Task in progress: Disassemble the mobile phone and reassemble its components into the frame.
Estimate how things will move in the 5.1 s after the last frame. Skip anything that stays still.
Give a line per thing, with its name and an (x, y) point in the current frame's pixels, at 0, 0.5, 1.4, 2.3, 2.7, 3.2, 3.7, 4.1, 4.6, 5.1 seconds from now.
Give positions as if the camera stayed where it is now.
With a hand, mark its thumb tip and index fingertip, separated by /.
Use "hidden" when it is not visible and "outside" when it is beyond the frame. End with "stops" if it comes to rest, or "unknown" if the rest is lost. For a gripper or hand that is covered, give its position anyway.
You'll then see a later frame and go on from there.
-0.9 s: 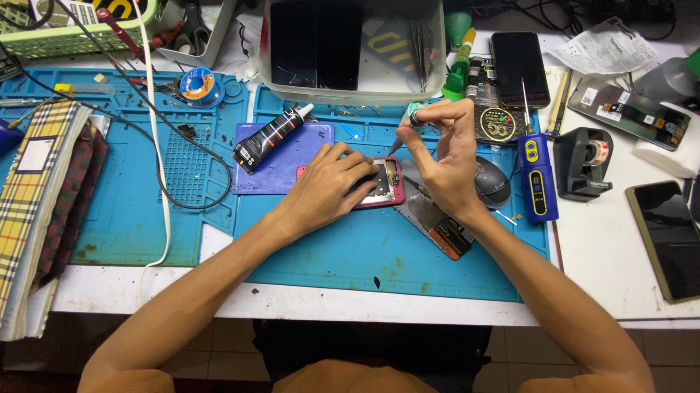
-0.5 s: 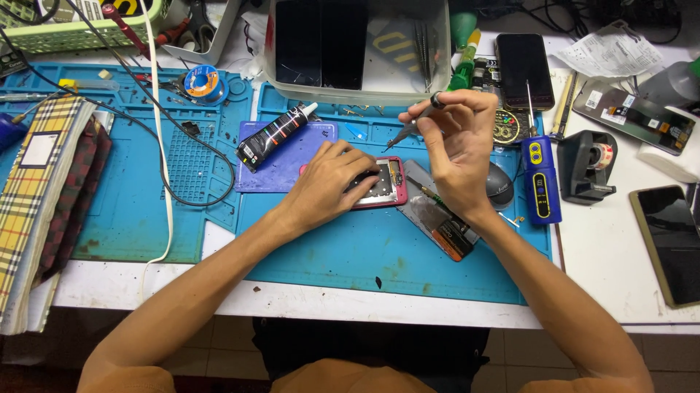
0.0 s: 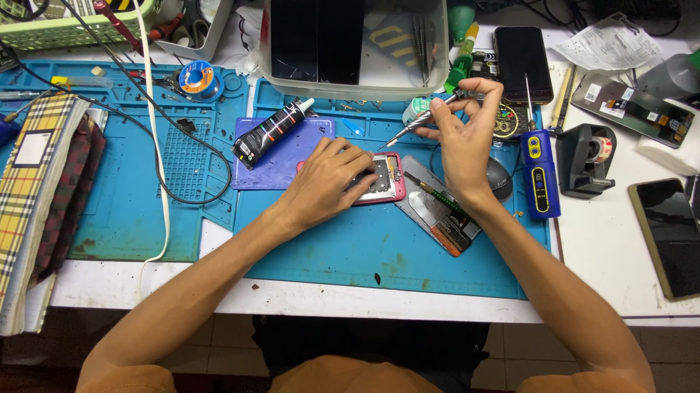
precision screwdriver: (421, 119) (419, 118) (415, 127) (404, 134) (399, 135) stops
left hand: (375, 177)/(372, 172) (379, 201)/(366, 170) (379, 191)/(367, 159) (383, 193)/(370, 152) (323, 130)/(337, 105) (363, 175)/(347, 141) (325, 132)/(326, 125) (332, 143)/(345, 138) (337, 142)/(346, 132) (336, 141)/(342, 139)
right hand: (438, 97)/(465, 84) (440, 101)/(469, 84) (424, 110)/(448, 88) (413, 127)/(425, 108) (400, 130)/(418, 113) (390, 139)/(412, 115) (392, 139)/(415, 125) (390, 143)/(410, 120) (403, 130)/(415, 115) (394, 139)/(412, 122)

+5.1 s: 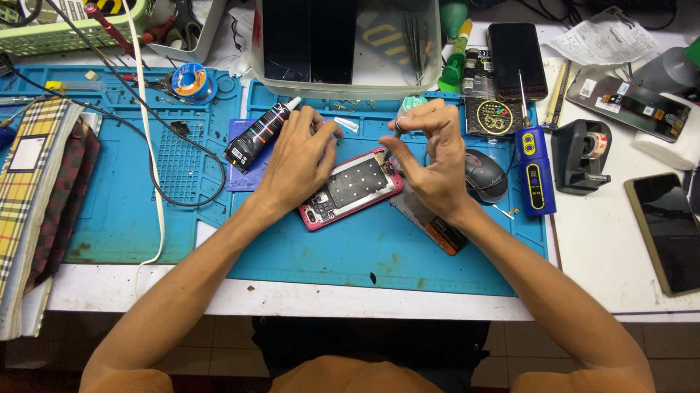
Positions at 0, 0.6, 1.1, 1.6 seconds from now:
precision screwdriver: (394, 138) (393, 135) (392, 134) (402, 124)
left hand: (333, 141)/(338, 138) (359, 162)/(357, 160) (362, 171)/(360, 166) (363, 165)/(362, 164)
right hand: (388, 137)/(406, 121) (400, 124)/(404, 109) (399, 126)/(405, 101) (422, 108)/(442, 84)

